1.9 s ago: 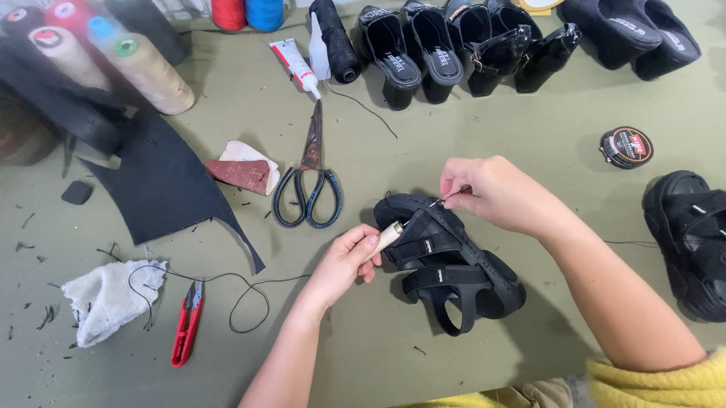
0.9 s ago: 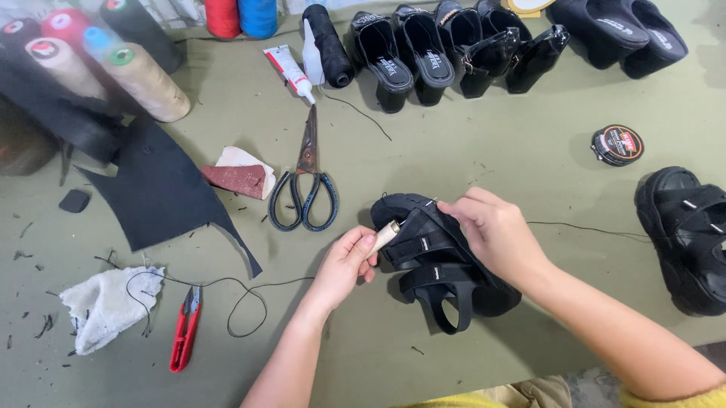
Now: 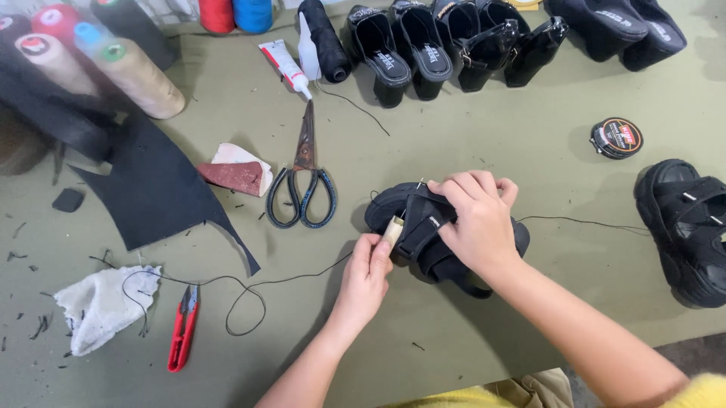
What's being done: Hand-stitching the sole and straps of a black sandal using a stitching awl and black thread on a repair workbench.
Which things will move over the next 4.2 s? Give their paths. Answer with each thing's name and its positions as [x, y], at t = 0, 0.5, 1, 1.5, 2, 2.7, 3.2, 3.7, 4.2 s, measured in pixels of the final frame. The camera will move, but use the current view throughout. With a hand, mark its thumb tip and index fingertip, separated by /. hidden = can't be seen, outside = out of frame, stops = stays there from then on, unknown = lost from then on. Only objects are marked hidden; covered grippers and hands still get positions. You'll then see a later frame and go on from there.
wooden-handled stitching awl: [392, 231] [390, 231] [393, 234] [392, 239] [388, 243] [387, 248] [387, 251] stops
left hand: [383, 243]/[389, 249] [388, 243]/[387, 266] [381, 238]/[394, 263] [386, 249]/[389, 274] [392, 263]/[378, 274] [393, 270]/[372, 279] [383, 269]/[380, 287] [374, 261]/[396, 287] [383, 271]/[391, 290]

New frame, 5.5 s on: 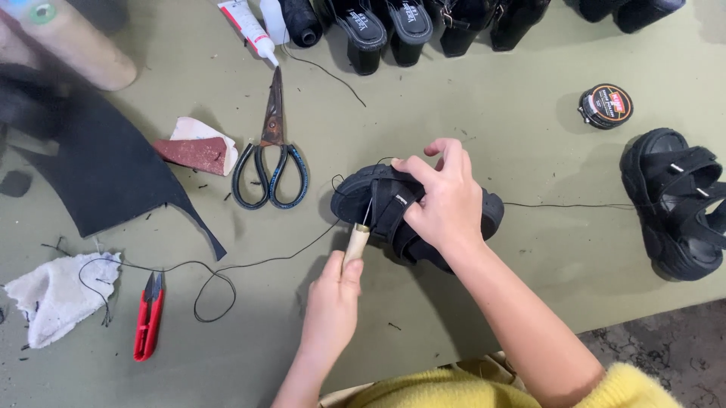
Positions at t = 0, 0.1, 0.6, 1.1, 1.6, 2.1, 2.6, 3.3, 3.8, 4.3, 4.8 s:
wooden-handled stitching awl: [357, 241] [358, 245] [321, 264] [307, 273] [303, 266] [299, 284] [307, 277] [264, 274] [297, 294] [248, 323] [248, 323]
long black thread: [313, 243] [313, 243] [313, 243] [313, 243] [313, 243] [313, 243] [313, 243] [313, 243] [313, 243] [313, 243] [378, 227]
left hand: [354, 261]/[352, 280] [345, 254]/[363, 277] [321, 278]/[339, 303] [318, 278]/[341, 305] [320, 272]/[336, 299] [317, 297]/[305, 322] [316, 284]/[309, 310] [276, 291]/[269, 286] [305, 305]/[293, 291] [375, 220]/[383, 215] [366, 235]/[378, 241]
right hand: [403, 185]/[398, 169] [397, 183]/[397, 167] [400, 182]/[396, 160] [399, 187]/[403, 159] [404, 194]/[404, 164] [415, 197]/[409, 164] [411, 198]/[408, 168] [422, 203]/[410, 170] [438, 202]/[423, 165] [430, 197]/[432, 175] [409, 201]/[416, 183]

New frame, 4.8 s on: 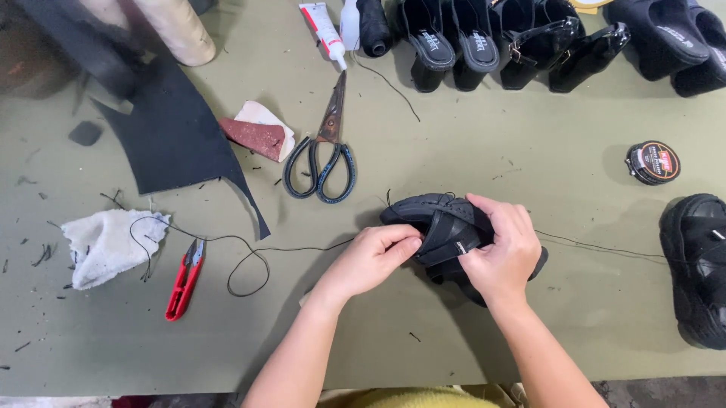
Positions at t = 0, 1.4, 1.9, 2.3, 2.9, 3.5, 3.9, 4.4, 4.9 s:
long black thread: [417, 237] [405, 228] [395, 213] [391, 208] [391, 206] [365, 246] [236, 267] [252, 234] [333, 217]
left hand: [414, 241]/[424, 249] [404, 236]/[405, 235] [394, 214]/[390, 216] [387, 210]/[392, 212] [392, 214]/[400, 212] [369, 253]/[363, 252] [73, 345]/[136, 282] [85, 255]/[26, 206] [402, 224]/[419, 192]
right hand: [458, 217]/[469, 201] [456, 216]/[463, 200] [462, 211]/[465, 190] [459, 213]/[463, 192] [458, 216]/[464, 194] [462, 220]/[461, 196] [477, 237]/[463, 199] [457, 220]/[467, 200] [484, 225]/[473, 197]

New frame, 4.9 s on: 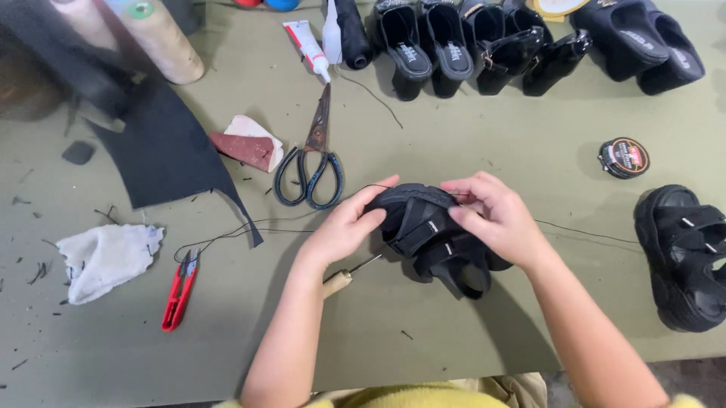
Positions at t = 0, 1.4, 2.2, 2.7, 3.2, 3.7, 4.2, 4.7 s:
long black thread: [318, 212] [494, 164] [420, 177] [407, 178] [423, 165] [434, 165] [439, 158] [421, 142]
right hand: [458, 212]/[447, 187] [573, 119]/[604, 133] [407, 187]/[409, 179] [395, 195]/[395, 195] [422, 171]/[412, 171] [441, 173]/[432, 170] [445, 166]/[433, 161] [427, 147]/[412, 151]

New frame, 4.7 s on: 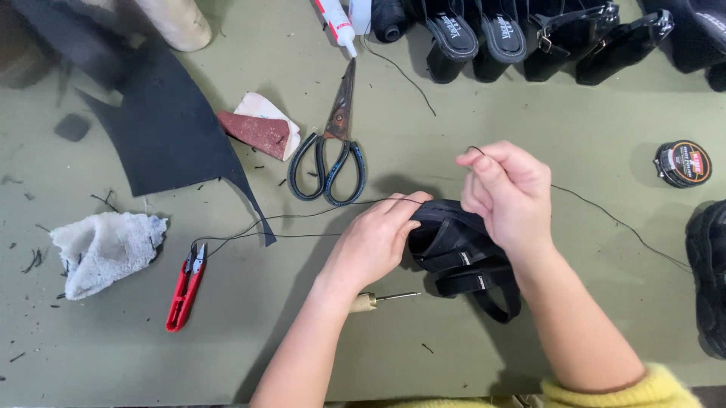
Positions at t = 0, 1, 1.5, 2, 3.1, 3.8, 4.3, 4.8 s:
black strappy sandal: [476, 253] [478, 248] [478, 248] [478, 248] [488, 267] [483, 264] [476, 253] [460, 243]
long black thread: [474, 150] [486, 124] [481, 120] [475, 132] hidden hidden [333, 252] [333, 252]
left hand: [418, 222]/[427, 195] [413, 228]/[416, 258] outside [47, 261]/[21, 222] [428, 244]/[440, 217] [430, 246]/[436, 216] [428, 239]/[425, 214] [407, 211]/[394, 199]
right hand: [481, 156]/[461, 159] [506, 131]/[484, 136] [512, 122]/[495, 133] [513, 141]/[495, 148] unknown

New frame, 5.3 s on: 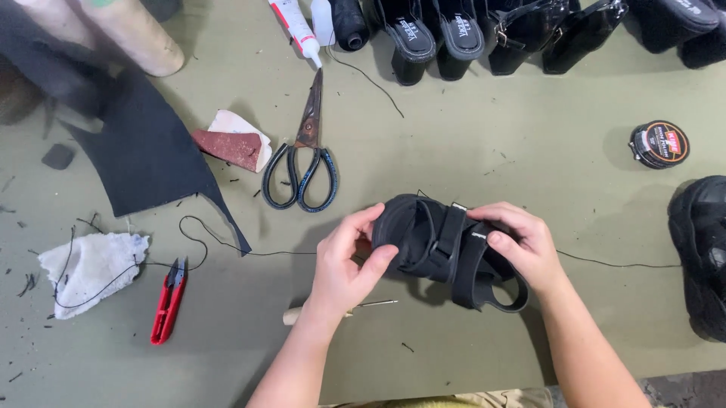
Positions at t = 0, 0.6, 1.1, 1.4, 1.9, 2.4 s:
black strappy sandal: [447, 248] [458, 254] [452, 251] [456, 252] [456, 254] [475, 252]
left hand: [392, 246]/[379, 209] [398, 269]/[389, 216] [387, 259]/[389, 214] [392, 266]/[391, 217] [392, 270]/[393, 222] [405, 282]/[403, 233]
right hand: [486, 232]/[470, 218] [498, 236]/[478, 219] [498, 241]/[479, 221] [501, 239]/[481, 221] [501, 245]/[476, 221] [517, 236]/[491, 217]

